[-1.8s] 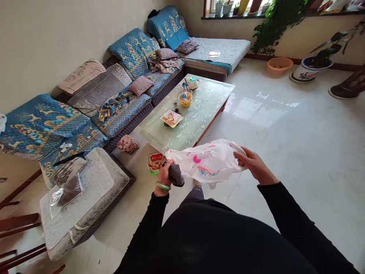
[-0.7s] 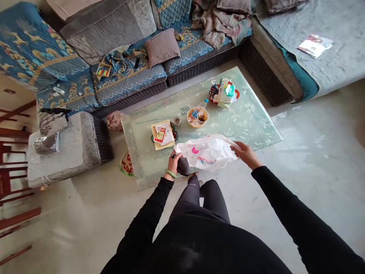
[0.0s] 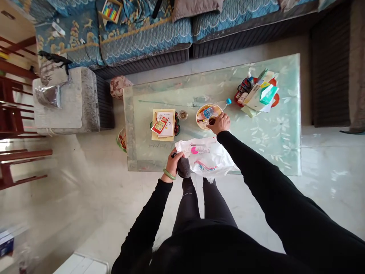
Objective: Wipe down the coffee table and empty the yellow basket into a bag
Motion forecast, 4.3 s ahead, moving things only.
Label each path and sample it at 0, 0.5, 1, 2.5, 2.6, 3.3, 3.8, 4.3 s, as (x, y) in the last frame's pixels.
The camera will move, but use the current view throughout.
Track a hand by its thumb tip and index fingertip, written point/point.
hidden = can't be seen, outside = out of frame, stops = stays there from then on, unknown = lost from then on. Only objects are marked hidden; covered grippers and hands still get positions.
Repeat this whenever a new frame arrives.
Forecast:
white plastic bag: (206, 158) (207, 157) (211, 154) (209, 150) (210, 151) (212, 150) (212, 152) (201, 164)
yellow perforated basket: (209, 117) (209, 117) (209, 117) (209, 117) (209, 117) (209, 117) (209, 117) (224, 134)
water bottle with blue cap: (212, 110) (212, 110) (212, 110) (227, 107) (231, 110) (237, 133) stops
small clear container with brown residue: (213, 120) (218, 120) (204, 162) (202, 148) stops
right hand: (204, 125)/(220, 112) (213, 123)/(225, 108) (205, 167)/(208, 148) (222, 107)/(228, 100) (226, 113)/(233, 103) (227, 127)/(233, 114) (218, 125)/(217, 126) (238, 155)/(237, 155)

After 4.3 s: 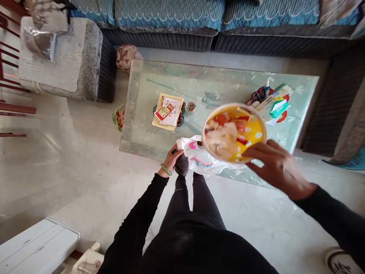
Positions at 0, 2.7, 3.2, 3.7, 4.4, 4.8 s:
white plastic bag: (201, 158) (223, 159) (223, 158) (223, 159) (204, 148) (193, 159)
yellow perforated basket: (234, 134) hidden (202, 160) (203, 162) (205, 173) (227, 156)

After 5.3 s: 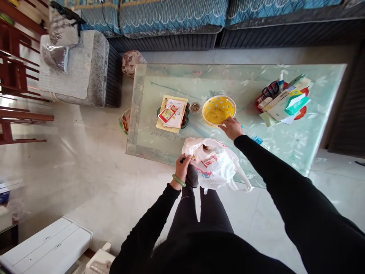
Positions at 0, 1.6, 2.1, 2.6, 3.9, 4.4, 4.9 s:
white plastic bag: (212, 161) (215, 160) (214, 159) (214, 159) (219, 163) (230, 155) (230, 155)
gray and green cleaning cloth: (192, 176) (195, 171) (188, 179) (190, 181) (177, 188) (212, 188) (210, 182)
yellow perforated basket: (219, 110) (220, 114) (220, 114) (219, 116) (201, 163) (205, 159) (205, 159)
left hand: (192, 154)/(190, 160) (193, 150)/(192, 154) (182, 159)/(183, 166) (183, 162)/(185, 164) (173, 173)/(172, 172) (208, 182)/(205, 182) (216, 184)/(207, 173)
right hand: (217, 124)/(219, 125) (246, 167)/(249, 172) (242, 137)/(245, 137) (226, 125)/(228, 124) (208, 170)/(211, 173) (212, 172)/(218, 177) (215, 173)/(219, 179)

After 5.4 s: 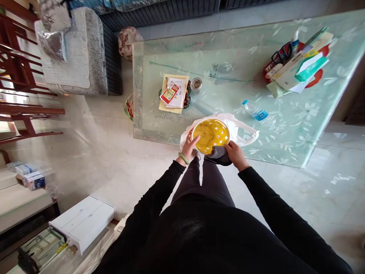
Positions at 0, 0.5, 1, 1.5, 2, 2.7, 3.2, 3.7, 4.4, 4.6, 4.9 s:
gray and green cleaning cloth: (219, 155) (226, 154) (219, 142) (199, 145) (207, 129) (202, 142) (210, 137) (210, 137) (208, 136) (203, 137) (204, 143)
yellow perforated basket: (210, 135) (212, 137) (205, 137) (211, 137) (216, 140) (212, 138) (209, 141) (209, 141) (211, 142) stops
left hand: (198, 135)/(195, 129) (199, 136)/(195, 128) (198, 138)/(192, 128) (199, 137)/(198, 126) (202, 137)/(200, 127) (199, 133)/(199, 126) (200, 134)/(198, 127) (200, 135)/(198, 127) (200, 136)/(199, 128) (203, 139)/(204, 129) (200, 137)/(200, 128)
right hand: (224, 144)/(226, 148) (227, 142)/(229, 146) (221, 139)/(223, 137) (194, 141)/(194, 140) (202, 127)/(208, 124) (203, 145)/(199, 137) (211, 140)/(209, 132) (210, 141)/(209, 133) (204, 140)/(207, 130) (199, 140)/(198, 134) (204, 145)/(200, 141)

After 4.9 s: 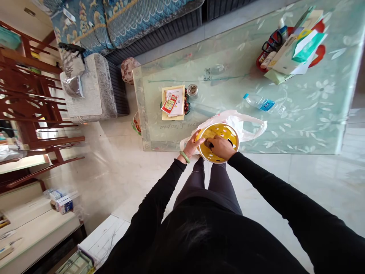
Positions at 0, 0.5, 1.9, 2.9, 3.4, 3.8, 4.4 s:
gray and green cleaning cloth: (211, 145) (209, 152) (226, 145) (233, 141) (227, 143) stops
yellow perforated basket: (219, 143) (218, 143) (216, 137) (210, 131) (209, 131) (208, 129) (212, 131)
left hand: (204, 138)/(203, 130) (206, 139)/(205, 128) (215, 143)/(207, 126) (215, 150)/(205, 128) (214, 149)/(205, 127) (214, 144)/(202, 124) (216, 146)/(205, 125)
right hand: (211, 146)/(207, 143) (209, 150)/(203, 151) (206, 146)/(202, 144) (231, 138)/(232, 134) (229, 139)/(230, 134) (231, 141)/(232, 137) (229, 140)/(230, 134)

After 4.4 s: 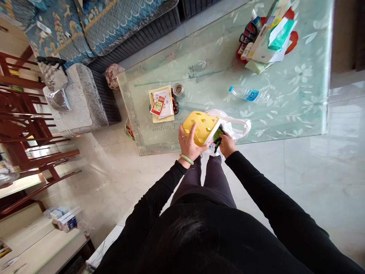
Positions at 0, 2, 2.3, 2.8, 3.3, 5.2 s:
white plastic bag: (225, 123) (225, 123) (225, 123) (225, 123) (225, 123) (218, 88)
yellow perforated basket: (201, 128) (202, 127) (198, 125) (187, 97) hidden (206, 77)
left hand: (207, 142)/(193, 123) (188, 132)/(183, 117) (180, 128)/(182, 120) (167, 107)/(176, 101) unknown

